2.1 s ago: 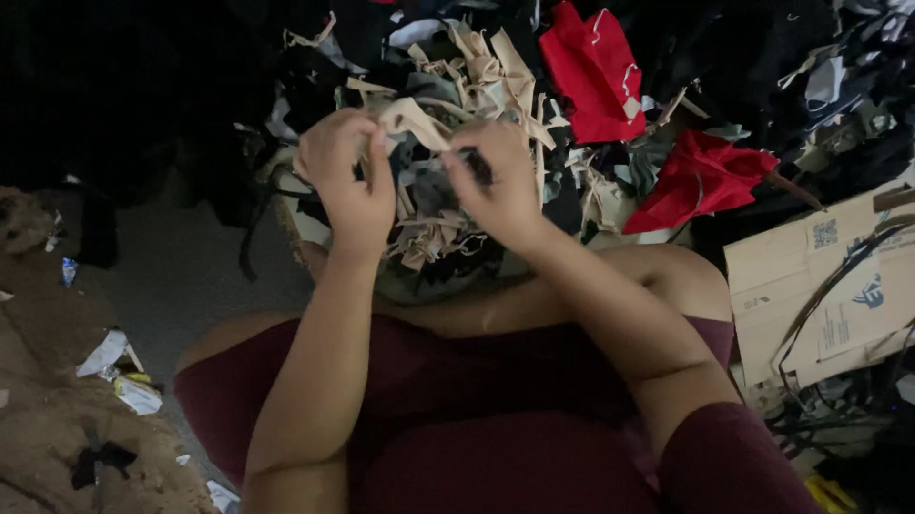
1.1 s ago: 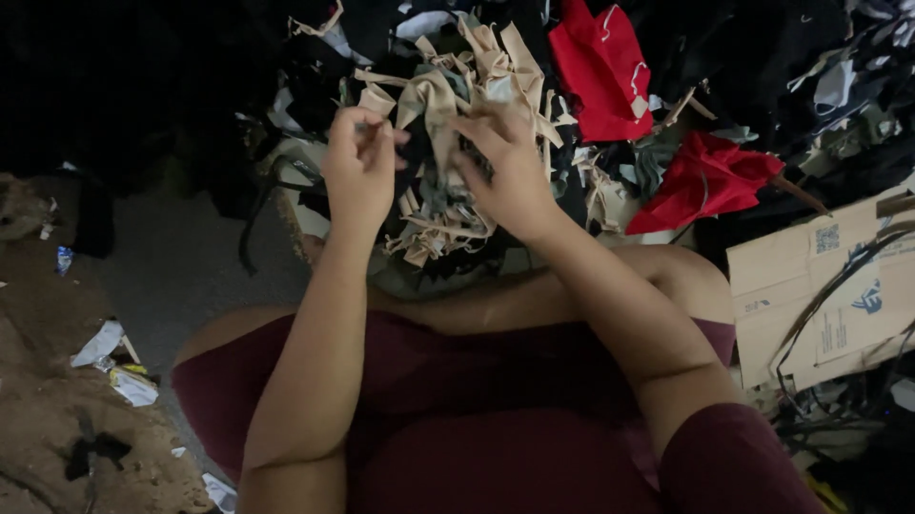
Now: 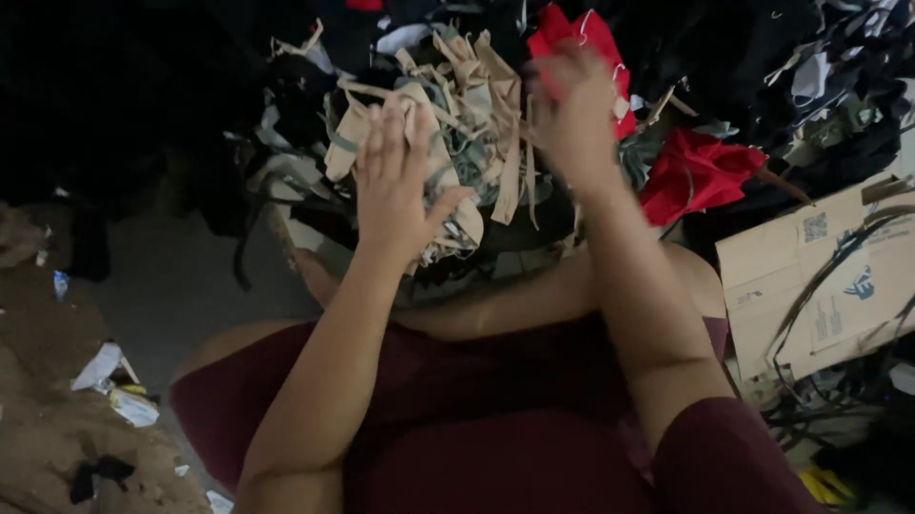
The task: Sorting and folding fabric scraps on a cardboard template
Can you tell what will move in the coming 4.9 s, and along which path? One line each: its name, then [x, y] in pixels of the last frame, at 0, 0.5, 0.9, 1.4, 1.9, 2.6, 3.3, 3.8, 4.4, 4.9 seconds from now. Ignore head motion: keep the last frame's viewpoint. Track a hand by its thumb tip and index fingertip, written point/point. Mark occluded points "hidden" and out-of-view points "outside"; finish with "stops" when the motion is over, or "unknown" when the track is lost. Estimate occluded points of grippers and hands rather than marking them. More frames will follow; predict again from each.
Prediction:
red triangular fabric piece: [569, 40] [595, 68] [468, 144] [424, 149] [392, 118] [420, 125] [398, 126] [375, 125] [384, 123] [397, 123]
left hand: [471, 189]/[423, 112] [479, 188]/[441, 119] [324, 144]/[364, 95] [382, 131]/[379, 122] [377, 129]/[334, 81] [349, 136]/[321, 99] [409, 156]/[367, 109] [412, 163]/[359, 130] [388, 146]/[345, 111] [390, 138]/[338, 87]
right hand: [543, 84]/[534, 63] [606, 41]/[600, 35] [496, 130]/[476, 97] [477, 117]/[470, 98] [466, 123]/[467, 92] [497, 98]/[494, 83] [465, 93]/[447, 87] [443, 83]/[427, 49] [433, 93]/[434, 58] [445, 93]/[444, 60]

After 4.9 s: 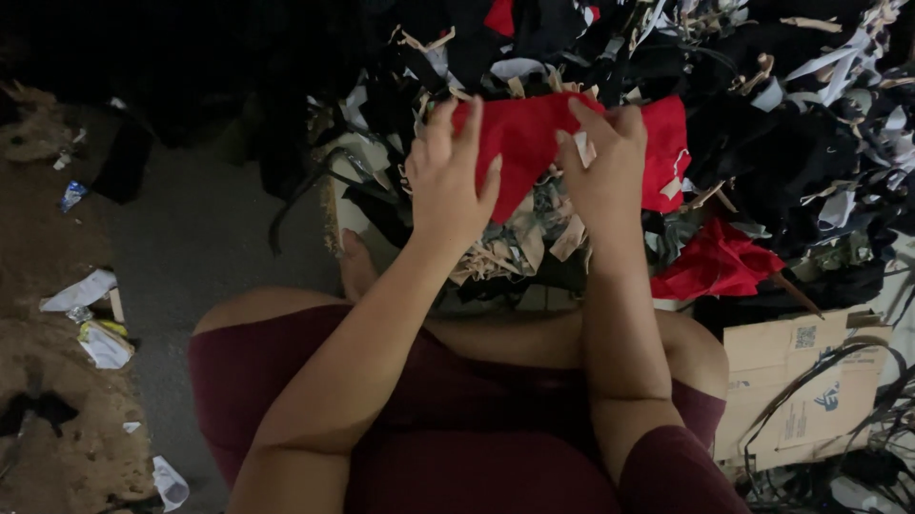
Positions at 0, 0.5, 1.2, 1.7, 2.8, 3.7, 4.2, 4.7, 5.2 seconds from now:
red angular fabric piece: [665, 153] [665, 153] [665, 153] [665, 153] [655, 144] [664, 135] [721, 140] [600, 204] [651, 176]
left hand: [498, 154]/[476, 95] [510, 182]/[488, 121] [529, 191]/[520, 133] [520, 189]/[525, 142] [579, 247]/[586, 199] [571, 247]/[581, 189] [577, 234]/[581, 180] [552, 178]/[536, 162] [591, 150]/[568, 75]
right hand: [564, 131]/[575, 101] [501, 164]/[532, 102] [537, 179]/[551, 127] [516, 203]/[537, 156] [623, 190]/[619, 189] [648, 180]/[641, 186] [683, 157]/[690, 153] [617, 196]/[618, 175] [613, 200]/[614, 172]

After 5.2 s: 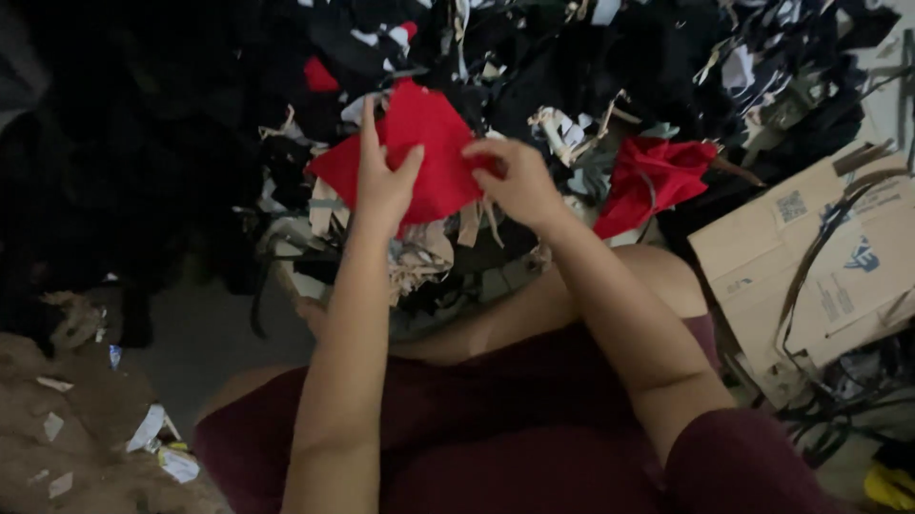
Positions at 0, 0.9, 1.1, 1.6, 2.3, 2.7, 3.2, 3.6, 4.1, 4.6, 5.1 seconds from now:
red angular fabric piece: [429, 150] [445, 142] [436, 140] stops
black notched fabric piece: hidden hidden hidden hidden hidden hidden [505, 30] [551, 27] [453, 151] [432, 215] [383, 198]
black fabric piece: hidden hidden hidden hidden hidden hidden hidden hidden [531, 242] [475, 263] [432, 226]
left hand: [419, 144]/[368, 97] [429, 160]/[409, 110] [434, 151]/[416, 120] [438, 163]/[432, 119] [422, 161]/[409, 120] [474, 101]/[458, 59] [497, 48]/[492, 32] outside [403, 122]/[383, 79] [384, 209]/[384, 200] [342, 216]/[351, 192]
right hand: [478, 172]/[463, 150] [483, 173]/[474, 147] [484, 139]/[479, 115] [432, 171]/[437, 128] [426, 178]/[425, 132] [493, 85]/[493, 58] [495, 27]/[504, 27] outside [480, 129]/[481, 114] [466, 183]/[469, 161] [479, 192]/[473, 171]

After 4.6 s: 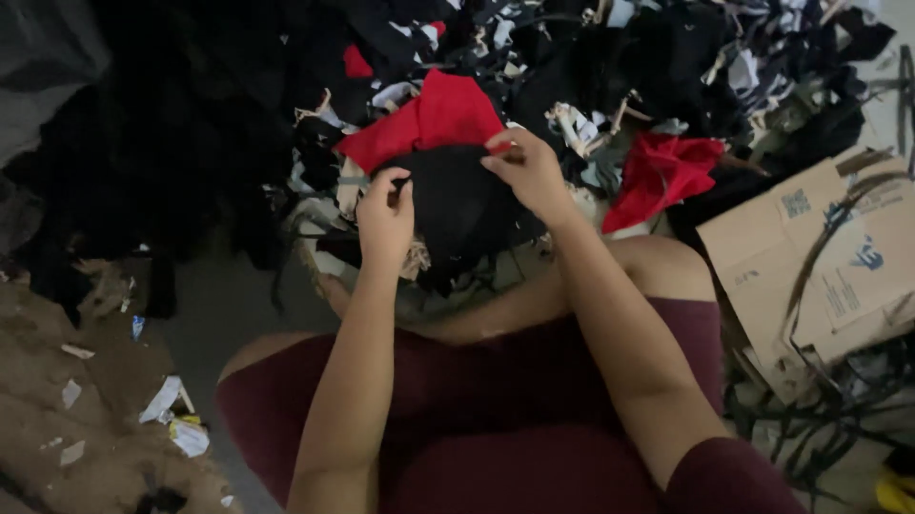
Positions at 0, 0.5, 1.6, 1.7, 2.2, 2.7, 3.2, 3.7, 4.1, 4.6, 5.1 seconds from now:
black notched fabric piece: [450, 193] [405, 173] [385, 172] [385, 172] [385, 172] [385, 172] [385, 172] [385, 172] [389, 173] [393, 192] [385, 188]
black fabric piece: [493, 221] [458, 183] [501, 204] [498, 200] [506, 213] [503, 199] [505, 196] [481, 207] stops
left hand: [405, 184]/[406, 177] [366, 188]/[376, 166] [474, 208]/[477, 180] [471, 210]/[474, 179] [481, 232]/[477, 185] [452, 203]/[465, 189] [458, 205]/[464, 191] [479, 215]/[465, 170] [359, 164]/[350, 160] [341, 171]/[337, 195] [341, 176]/[336, 187]
right hand: [484, 164]/[488, 143] [496, 172]/[491, 151] [492, 183]/[478, 120] [500, 203]/[466, 156] [522, 192]/[517, 169] [516, 170]/[515, 156] [508, 140]/[514, 115] [457, 169]/[463, 123] [426, 184]/[443, 178] [430, 217]/[456, 199] [440, 191]/[449, 181]

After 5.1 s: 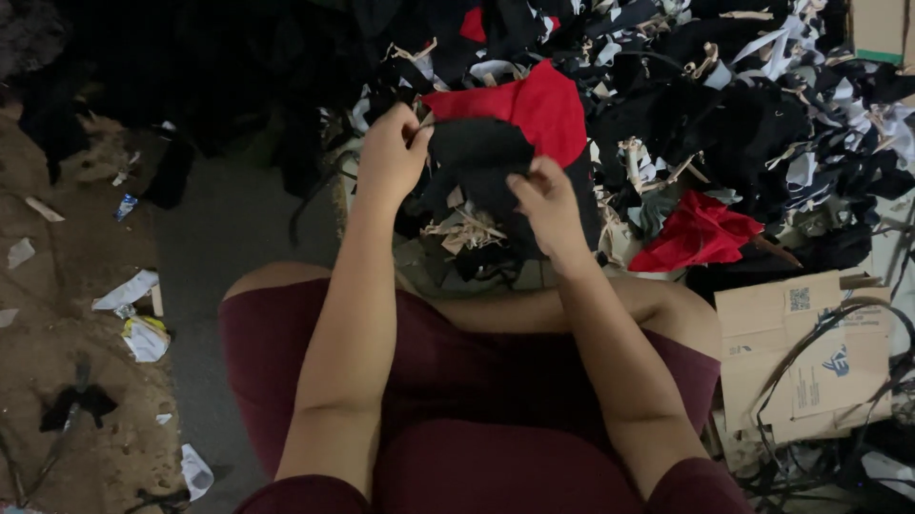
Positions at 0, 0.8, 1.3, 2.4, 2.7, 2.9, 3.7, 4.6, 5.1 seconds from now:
black notched fabric piece: [476, 157] [470, 189] [494, 204] stops
beige fabric strip: hidden [424, 143] [424, 143] [424, 143] [433, 131] [434, 136] [448, 160] [443, 153] [440, 149]
left hand: [427, 130]/[418, 138] [439, 247]/[444, 228] [448, 189]/[441, 160] [503, 174]/[496, 132] [438, 148]/[412, 119] [424, 144]/[417, 140] [448, 147]/[444, 137] [496, 155]/[468, 107] [527, 165]/[506, 115]
right hand: [509, 179]/[521, 173] [520, 189]/[522, 164] [522, 179]/[523, 164] [501, 167]/[526, 128] [504, 168]/[529, 127] [504, 168]/[529, 128] [503, 163]/[527, 123] [502, 166]/[531, 124] [515, 161]/[536, 119]

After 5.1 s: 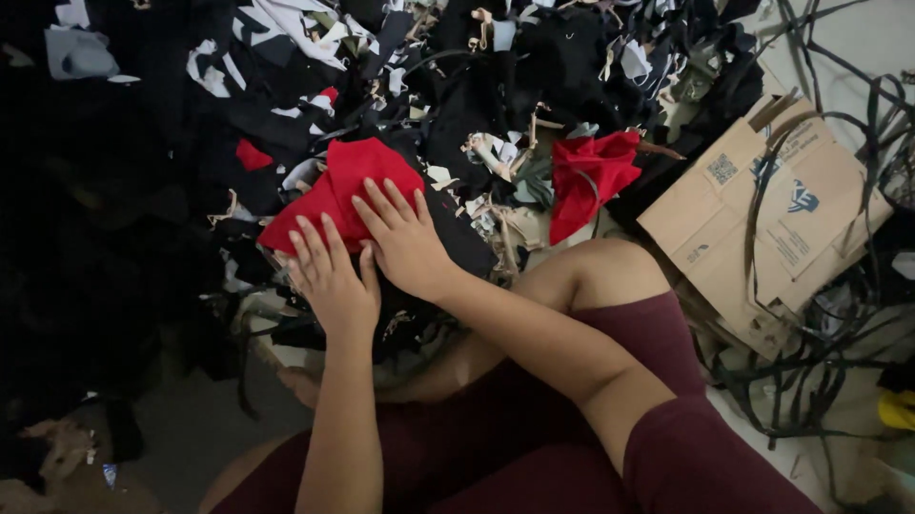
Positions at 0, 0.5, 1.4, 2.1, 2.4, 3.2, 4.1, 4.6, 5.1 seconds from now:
tangled bunch of mixed scraps: [572, 57] [572, 57] [572, 57] [572, 57] [572, 57] [582, 36] [613, 25] [698, 21] [701, 72]
clump of tan and dark scraps: hidden hidden hidden hidden hidden hidden [559, 56] [559, 56] [525, 78]
left hand: [371, 246]/[323, 217] [365, 244]/[332, 216] [356, 248]/[324, 220] [373, 254]/[337, 222] [433, 236]/[396, 194] [533, 88]/[536, 40] [610, 61]/outside [556, 92]/[522, 29] [518, 108]/[521, 81]
right hand: [365, 243]/[354, 198] [364, 238]/[356, 192] [355, 245]/[349, 199] [366, 237]/[360, 194] [469, 121]/[489, 62] [555, 54]/[555, 28] [620, 44]/outside [731, 24]/outside [560, 82]/[549, 40]

